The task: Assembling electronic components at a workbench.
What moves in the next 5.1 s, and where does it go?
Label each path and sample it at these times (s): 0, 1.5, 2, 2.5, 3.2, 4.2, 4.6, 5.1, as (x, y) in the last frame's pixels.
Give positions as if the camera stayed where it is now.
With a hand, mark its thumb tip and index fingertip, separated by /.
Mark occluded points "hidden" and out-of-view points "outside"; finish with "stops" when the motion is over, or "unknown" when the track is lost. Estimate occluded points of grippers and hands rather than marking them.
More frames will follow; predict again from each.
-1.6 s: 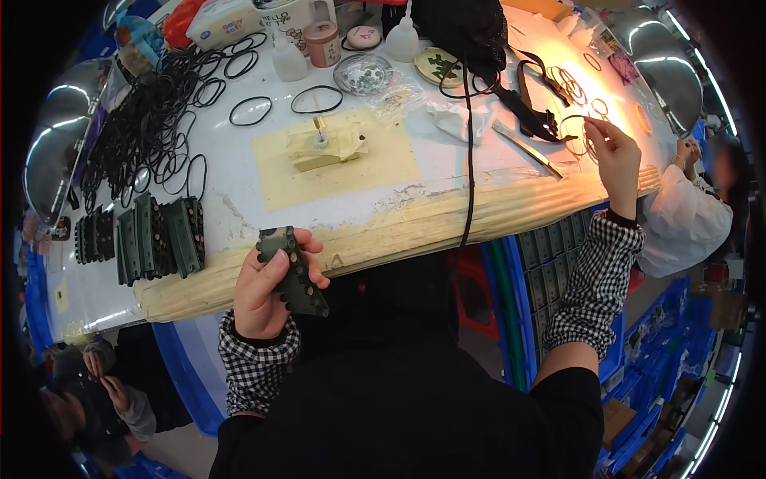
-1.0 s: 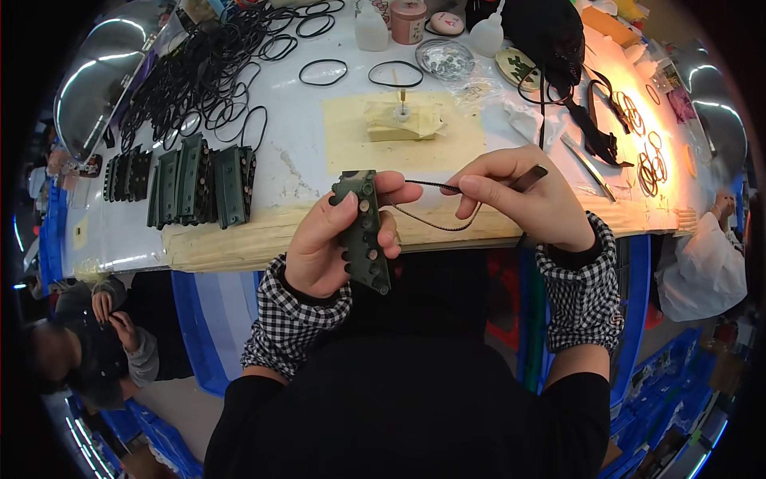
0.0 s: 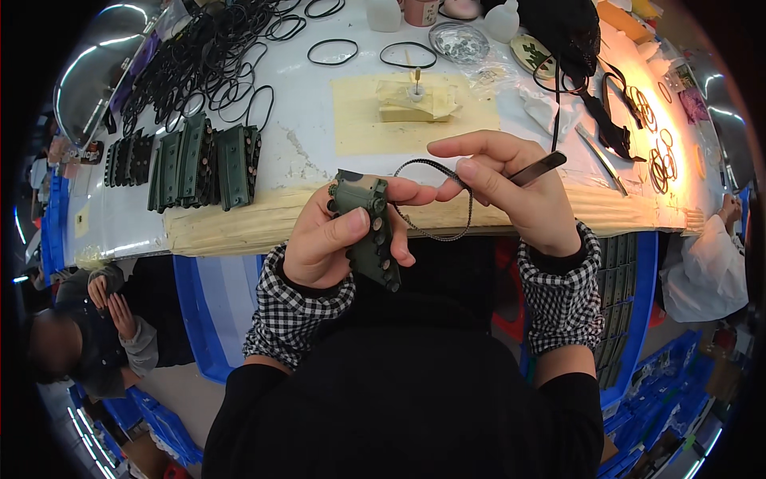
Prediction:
green camouflage toy tank chassis: (366, 230) (400, 263) (378, 236) (335, 220) (345, 234) (338, 218) stops
black rubber track loop: (432, 200) (458, 220) (440, 233) (405, 190) (418, 185) (350, 213) (356, 207) (364, 215)
metal tweezers: (527, 174) (533, 175) (492, 249) (507, 194) (512, 195) (423, 201) (422, 205) (417, 209)
left hand: (360, 214)/(411, 180) (409, 301)/(447, 268) (378, 219)/(427, 205) (300, 182)/(368, 147) (321, 201)/(381, 166) (335, 204)/(350, 181) stops
right hand: (460, 166)/(435, 151) (463, 172)/(433, 154) (454, 193)/(415, 149) (442, 178)/(428, 175) (444, 169)/(436, 159) (363, 187)/(369, 183) (369, 187)/(374, 184) (368, 190)/(375, 182)

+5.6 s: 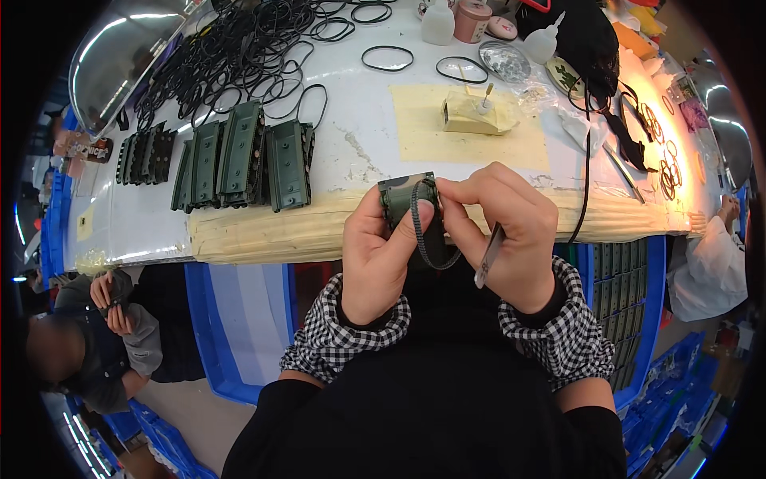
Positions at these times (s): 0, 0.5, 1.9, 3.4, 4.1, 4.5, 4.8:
green camouflage toy tank chassis: (413, 218) (420, 206) (411, 191) (416, 203) (426, 216) (422, 214) (415, 206)
black rubber track loop: (436, 224) (447, 208) (442, 197) (432, 206) (419, 202) (415, 203) (438, 208)
metal tweezers: (490, 253) (523, 212) (517, 235) (506, 242) (518, 214) (516, 229) (501, 251)
left hand: (419, 204)/(427, 184) (421, 192)/(430, 169) (425, 180)/(417, 135) (412, 186)/(423, 154) (401, 179)/(431, 154) (404, 179)/(428, 148) (411, 188)/(417, 151)
right hand: (452, 201)/(451, 189) (455, 188)/(451, 173) (455, 177)/(444, 157) (452, 195)/(441, 165) (452, 192)/(439, 166) (452, 197)/(440, 170) (451, 200)/(442, 170)

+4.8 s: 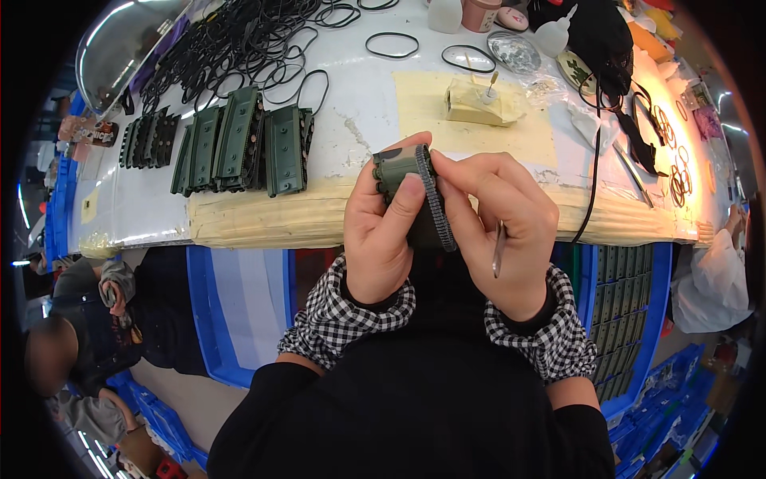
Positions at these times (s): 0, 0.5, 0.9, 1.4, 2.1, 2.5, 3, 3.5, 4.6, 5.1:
green camouflage toy tank chassis: (413, 194) (411, 201) (423, 208) (421, 208) (409, 195) (423, 199) (416, 192) (402, 201) (407, 217) (391, 204)
black rubber track loop: (436, 198) (429, 205) (420, 194) (417, 197) (460, 200) (458, 192) (445, 188) (424, 209) (421, 234) (415, 214)
metal tweezers: (499, 245) (482, 247) (519, 226) (517, 236) (543, 220) (540, 220) (524, 240) (453, 302) (457, 318) (485, 273)
left hand: (409, 175)/(418, 138) (408, 183)/(426, 161) (399, 172)/(429, 155) (394, 175)/(429, 156) (437, 198)/(433, 168) (443, 191)/(442, 162) (439, 196)/(436, 169) (401, 202)/(433, 188) (380, 184)/(412, 192) (396, 201)/(409, 191)
right hand: (450, 189)/(441, 158) (449, 200)/(439, 169) (447, 192)/(441, 162) (447, 195)/(442, 167) (467, 186)/(462, 185) (463, 193)/(465, 199) (455, 206)/(463, 212) (424, 226)/(439, 228) (401, 275)/(428, 248) (421, 234)/(437, 225)

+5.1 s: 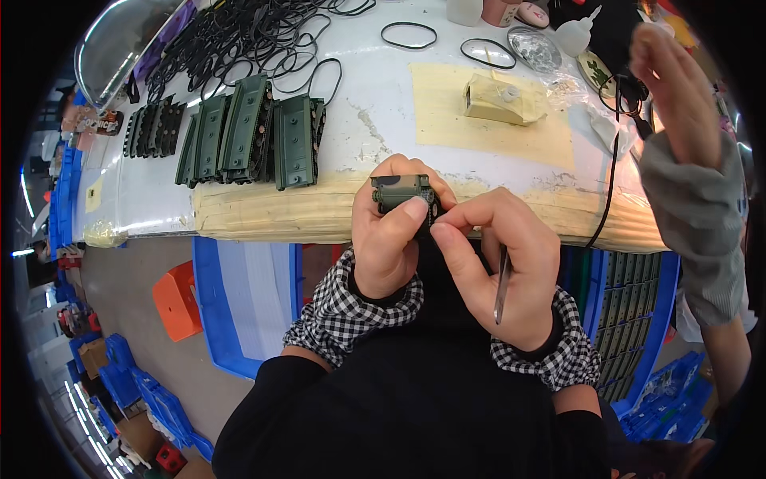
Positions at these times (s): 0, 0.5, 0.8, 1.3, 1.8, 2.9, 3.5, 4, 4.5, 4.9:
green camouflage toy tank chassis: (407, 204) (407, 203) (409, 211) (418, 203) (424, 197) (425, 195) (416, 193) (404, 191) (408, 192) (400, 197)
black rubber track loop: (432, 216) (430, 214) (419, 232) (428, 202) (436, 198) (437, 195) (427, 190) (421, 182) (419, 188) (411, 195)
metal tweezers: (502, 281) (470, 292) (470, 301) (510, 311) (530, 283) (493, 317) (504, 315) (508, 258) (500, 284) (496, 299)
left hand: (412, 202)/(425, 191) (412, 203)/(428, 195) (375, 178)/(411, 186) (379, 161)/(414, 165) (394, 153)/(423, 155) (386, 148)/(420, 146) (378, 148)/(412, 143) (367, 159)/(405, 147) (360, 151)/(399, 145) (354, 159)/(393, 154)
right hand: (437, 237)/(455, 228) (428, 236)/(446, 232) (425, 281)/(443, 256) (470, 260)/(463, 243) (464, 254)/(463, 239) (469, 256)/(472, 244) (453, 254)/(461, 241) (450, 233)/(465, 226) (447, 249)/(460, 215) (445, 252)/(452, 222)

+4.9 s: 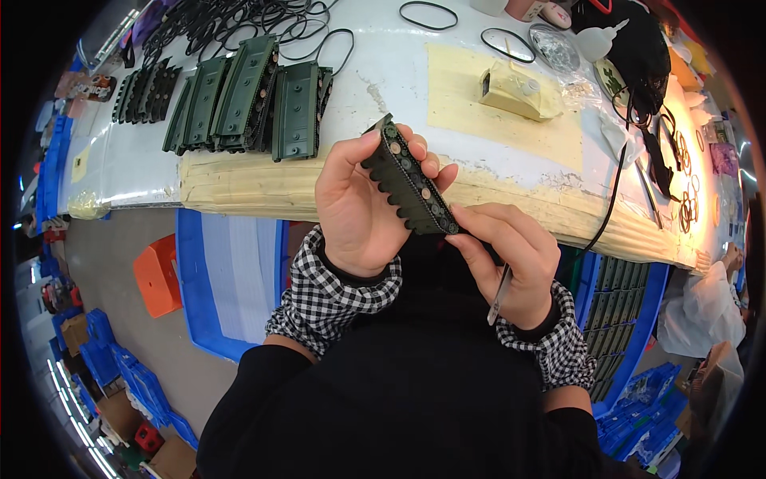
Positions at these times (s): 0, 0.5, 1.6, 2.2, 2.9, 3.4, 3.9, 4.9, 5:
green camouflage toy tank chassis: (408, 178) (410, 178) (409, 198) (410, 197) (404, 193) (419, 207) (420, 212) stops
black rubber track loop: (420, 177) (425, 175) (442, 192) (441, 191) (435, 188) (423, 214) (425, 218) stops
metal tweezers: (499, 293) (504, 285) (534, 249) (530, 243) (525, 240) (562, 263) (525, 238) (522, 212) (525, 212)
left hand: (362, 133)/(404, 132) (379, 144)/(419, 144) (436, 208)/(425, 183) (432, 206)/(424, 184) (431, 204)/(420, 181) (370, 165)/(411, 176) (377, 170)/(421, 178) (389, 169)/(424, 187) (391, 173)/(422, 188)
right hand: (448, 240)/(460, 210) (454, 238)/(461, 205) (450, 206)/(460, 190) (451, 204)/(456, 193) (444, 202)/(449, 189) (659, 320)/(514, 223) (467, 236)/(474, 192) (502, 214)/(475, 184) (504, 215)/(478, 183)

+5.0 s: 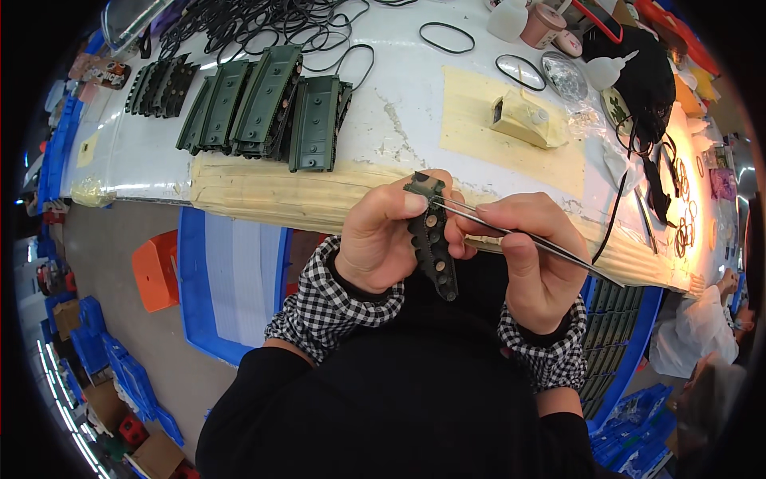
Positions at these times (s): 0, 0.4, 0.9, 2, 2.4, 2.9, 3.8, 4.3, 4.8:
green camouflage toy tank chassis: (431, 236) (398, 208) (410, 202) (490, 214) (488, 216) (488, 217) (468, 177) (468, 178) (457, 177)
black rubber track loop: (436, 242) (428, 202) (439, 198) (492, 218) (491, 220) (490, 221) (496, 176) (497, 177) (486, 178)
metal tweezers: (529, 238) (526, 255) (533, 265) (597, 189) (595, 192) (596, 192) (598, 193) (599, 192) (560, 160)
thin glue applicator needle: hidden hidden (553, 117) (546, 155) (547, 157) (545, 159) (549, 172) (546, 169) hidden
left hand: (407, 193)/(434, 209) (430, 216)/(418, 193) (430, 214)/(423, 191) (468, 161)/(505, 179) (467, 161)/(505, 182) (463, 161)/(502, 182) (479, 190)/(473, 178) (488, 192)/(476, 176) (478, 190)/(473, 176)
right hand: (511, 240)/(488, 209) (498, 257)/(488, 224) (508, 264)/(502, 231) (580, 143)/(559, 147) (579, 144)/(555, 153) (584, 146)/(564, 151) (558, 159)/(561, 162) (564, 153)/(564, 157) (551, 108)/(558, 108)

